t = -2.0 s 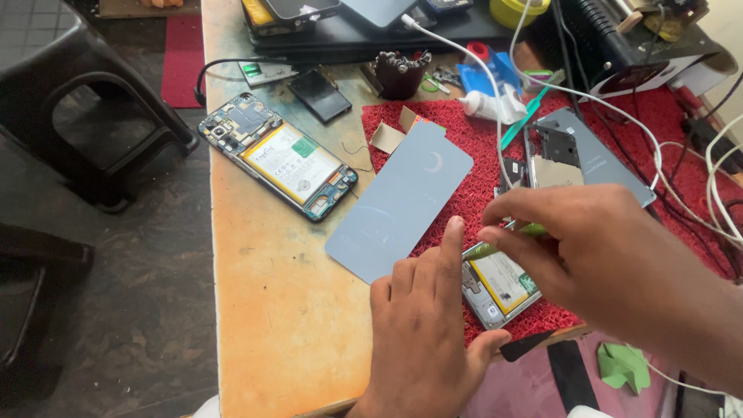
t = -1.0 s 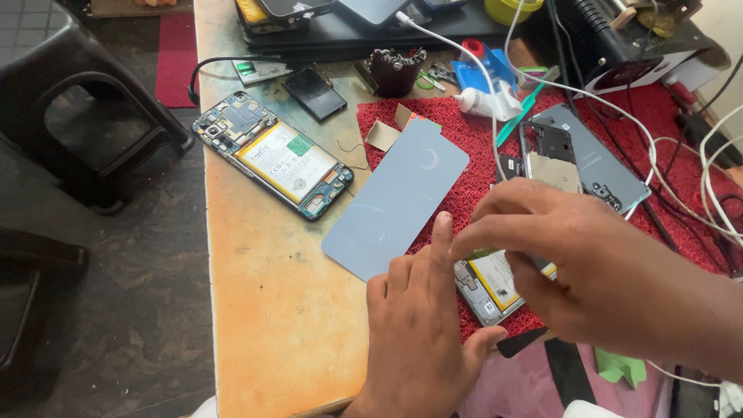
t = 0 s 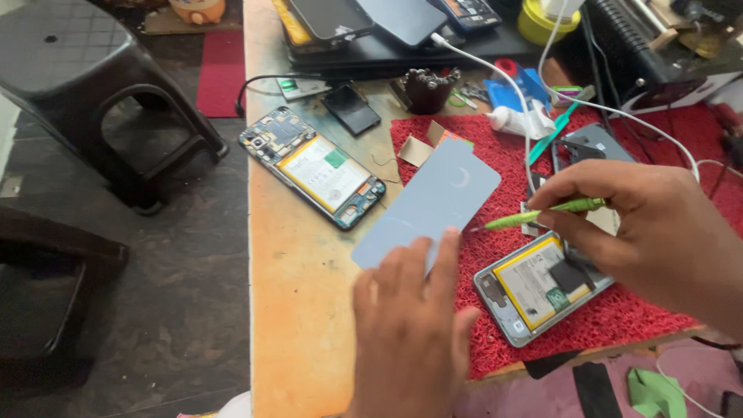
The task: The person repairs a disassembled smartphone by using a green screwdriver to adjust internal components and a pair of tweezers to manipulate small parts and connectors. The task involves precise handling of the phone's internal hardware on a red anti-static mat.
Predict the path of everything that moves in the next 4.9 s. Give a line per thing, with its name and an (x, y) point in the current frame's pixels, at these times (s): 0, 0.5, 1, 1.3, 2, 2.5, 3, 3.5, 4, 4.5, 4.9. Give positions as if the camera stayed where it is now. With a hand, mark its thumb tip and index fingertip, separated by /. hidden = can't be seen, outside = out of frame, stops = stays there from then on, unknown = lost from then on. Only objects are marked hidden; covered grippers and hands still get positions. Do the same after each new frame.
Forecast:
green screwdriver: (540, 215) (525, 223) (518, 220) stops
black and grey screen protector card: (427, 206) (426, 209) (415, 241) (410, 230) (403, 228) stops
metal tweezers: hidden hidden hidden hidden (700, 272) (587, 282) (533, 273) (527, 275) (525, 286) stops
left hand: (477, 318)/(444, 230) (413, 287)/(402, 234) (367, 271)/(362, 223) (402, 288)/(367, 227) (452, 309)/(423, 238) (473, 330)/(462, 223) (480, 333)/(471, 225) (478, 332)/(473, 225) (480, 333)/(473, 225) (485, 330)/(478, 226) (486, 329)/(477, 226)
right hand: (547, 224)/(542, 205) (530, 231)/(526, 215) (673, 221)/(679, 220) (614, 252)/(636, 253) (688, 284)/(662, 260) (592, 303)/(581, 278) (541, 291)/(541, 269) (534, 295)/(537, 277) (532, 308)/(538, 291) (525, 293)/(534, 272) (524, 293)/(536, 271)

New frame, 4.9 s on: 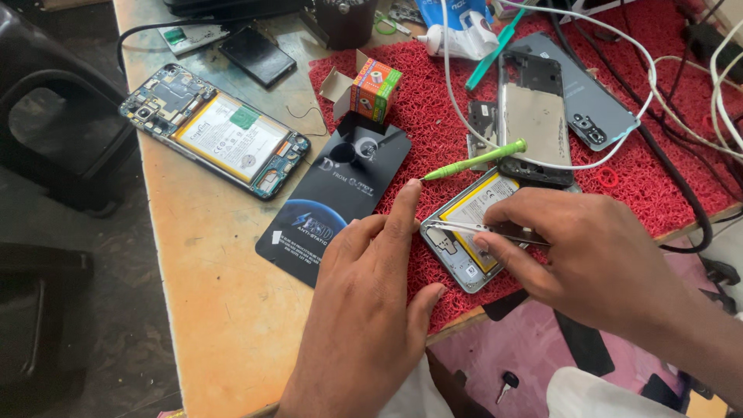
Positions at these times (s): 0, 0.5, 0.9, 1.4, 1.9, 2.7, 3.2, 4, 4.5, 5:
metal tweezers: (483, 231) (474, 226) (475, 236) (478, 241) (477, 237) (477, 238) (446, 233) (468, 239) (462, 236) (470, 243)
left hand: (438, 291)/(405, 181) (437, 294)/(368, 167) (436, 293)/(365, 170) (435, 291)/(375, 167) (434, 292)/(376, 166) (434, 292)/(382, 166) (428, 292)/(395, 165) (431, 290)/(385, 163) (432, 291)/(386, 162) (432, 289)/(378, 166)
right hand: (478, 244)/(491, 218) (471, 239)/(485, 219) (476, 249)/(481, 232) (469, 255)/(474, 228) (477, 247)/(479, 226) (469, 249)/(468, 232) (463, 260)/(471, 246) (462, 245)/(470, 236) (464, 242)/(468, 237) (457, 247)/(466, 232)

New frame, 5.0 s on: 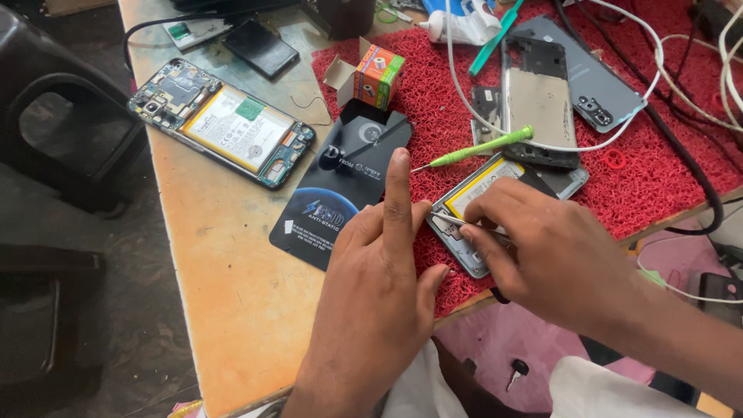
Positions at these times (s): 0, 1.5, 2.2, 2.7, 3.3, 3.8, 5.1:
metal tweezers: (478, 229) (486, 224) (482, 216) (467, 219) (490, 205) (491, 180) (502, 226)
small orange and green cardboard box: (371, 75) (371, 75) (371, 75) (371, 75) (371, 75) (371, 75) (377, 222)
left hand: (442, 276)/(384, 152) (447, 275)/(381, 151) (444, 274)/(384, 152) (444, 274)/(384, 152) (372, 268)/(318, 177) (351, 267)/(295, 188) (401, 250)/(377, 199)
right hand: (466, 234)/(474, 218) (475, 234)/(468, 210) (473, 227)/(468, 206) (468, 230)/(467, 212) (474, 208)/(471, 190) (471, 183)/(474, 164) (480, 233)/(477, 215)

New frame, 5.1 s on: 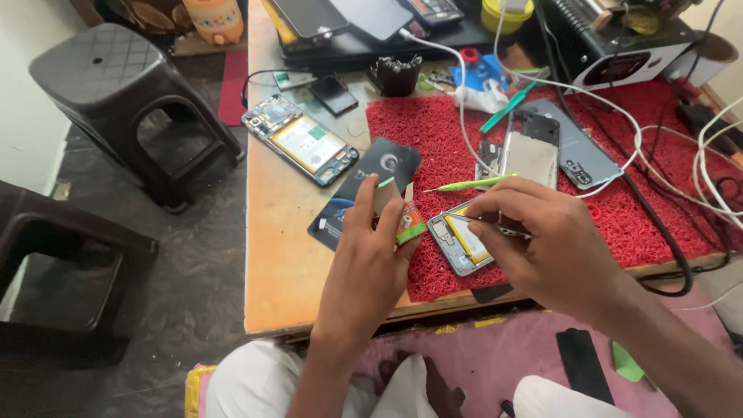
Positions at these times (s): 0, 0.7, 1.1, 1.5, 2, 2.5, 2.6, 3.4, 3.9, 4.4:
metal tweezers: (490, 224) (492, 230) (454, 240) (438, 246) (441, 251) (444, 255) (445, 253) (492, 246) (504, 248) (536, 207)
small orange and green cardboard box: (402, 215) (404, 225) (409, 229) (410, 231) (412, 232) (412, 230) (412, 230) (376, 214) (371, 217) (372, 220)
left hand: (415, 241)/(404, 199) (409, 255)/(398, 194) (406, 262)/(405, 193) (406, 258)/(403, 192) (406, 261)/(404, 193) (410, 258)/(403, 189) (409, 257)/(401, 189) (384, 243)/(362, 185) (382, 246)/(358, 188) (388, 246)/(361, 191)
right hand: (474, 227)/(474, 214) (475, 234)/(473, 220) (445, 255)/(441, 230) (455, 263)/(441, 236) (481, 270)/(453, 245) (476, 271)/(450, 245) (477, 271)/(451, 245) (503, 262)/(490, 239) (510, 264)/(500, 246) (519, 218)/(518, 195)

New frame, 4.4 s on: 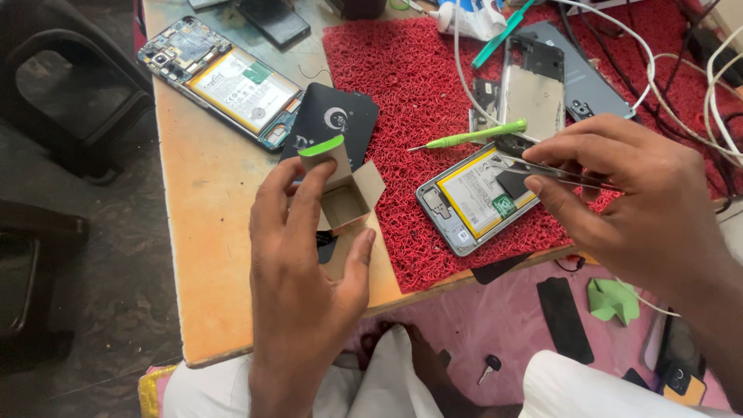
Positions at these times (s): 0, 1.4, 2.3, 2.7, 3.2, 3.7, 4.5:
metal tweezers: (555, 173) (509, 226) (512, 225) (515, 223) (518, 225) (521, 228) (518, 231)
left hand: (367, 234)/(326, 164) (381, 291)/(321, 211) (457, 287)/(434, 199) (459, 262)/(443, 187) (457, 259)/(440, 184) (461, 259)/(444, 186) (462, 262)/(444, 188)
right hand: (532, 188)/(533, 158) (507, 246)/(503, 212) (509, 244)/(503, 221) stops

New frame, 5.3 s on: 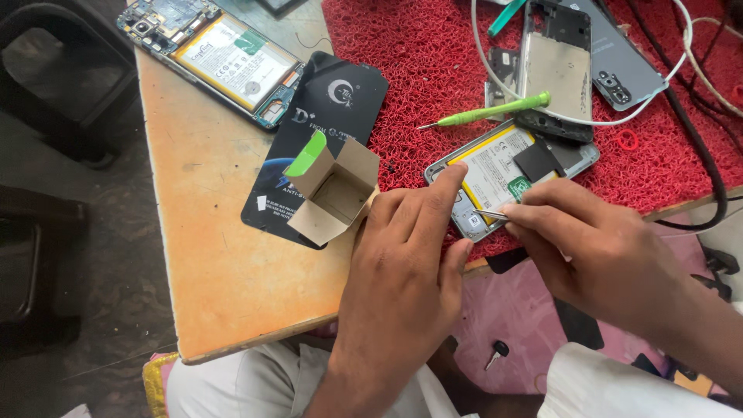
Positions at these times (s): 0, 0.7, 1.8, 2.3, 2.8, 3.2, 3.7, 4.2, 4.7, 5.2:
metal tweezers: (505, 217) (511, 213) (424, 183) (520, 187) (519, 191) (518, 197) (515, 201) (518, 196) (397, 197) (414, 182)
left hand: (465, 249)/(457, 162) (466, 247)/(457, 165) (465, 251)/(454, 211) (470, 244)/(452, 199) (474, 243)/(457, 197) (473, 243)/(457, 197) (473, 242)/(456, 196) (474, 244)/(458, 197) (458, 259)/(460, 214) (459, 262)/(458, 217)
right hand: (516, 236)/(509, 212) (517, 224)/(516, 207) (442, 205)/(424, 169) (510, 202)/(511, 179) (505, 201)/(508, 184) (498, 204)/(506, 186) (506, 207)/(514, 195) (508, 200)/(512, 192) (398, 215)/(391, 186) (416, 202)/(408, 176)

